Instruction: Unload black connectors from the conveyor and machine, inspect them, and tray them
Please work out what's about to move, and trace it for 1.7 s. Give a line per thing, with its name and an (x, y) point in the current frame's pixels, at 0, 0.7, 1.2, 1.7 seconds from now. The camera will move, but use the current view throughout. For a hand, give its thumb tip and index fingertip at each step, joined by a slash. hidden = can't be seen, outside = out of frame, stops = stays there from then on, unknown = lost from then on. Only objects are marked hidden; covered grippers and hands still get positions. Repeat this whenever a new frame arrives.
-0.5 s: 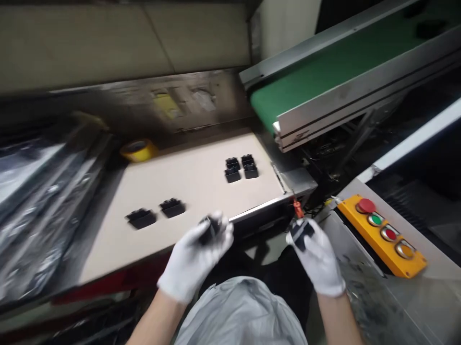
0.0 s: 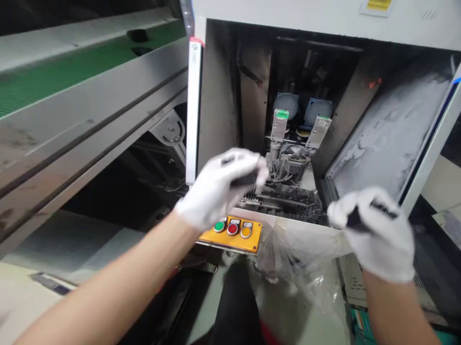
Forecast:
black plastic connector: (243, 176) (283, 108) stops
black plastic connector: (364, 218) (319, 114) stops
left hand: (260, 157)/(254, 164) (298, 99)/(289, 102) (290, 89)/(291, 105) (289, 96)/(290, 100)
right hand: (350, 200)/(351, 209) (310, 100)/(316, 107) (323, 92)/(313, 108) (319, 103)/(315, 105)

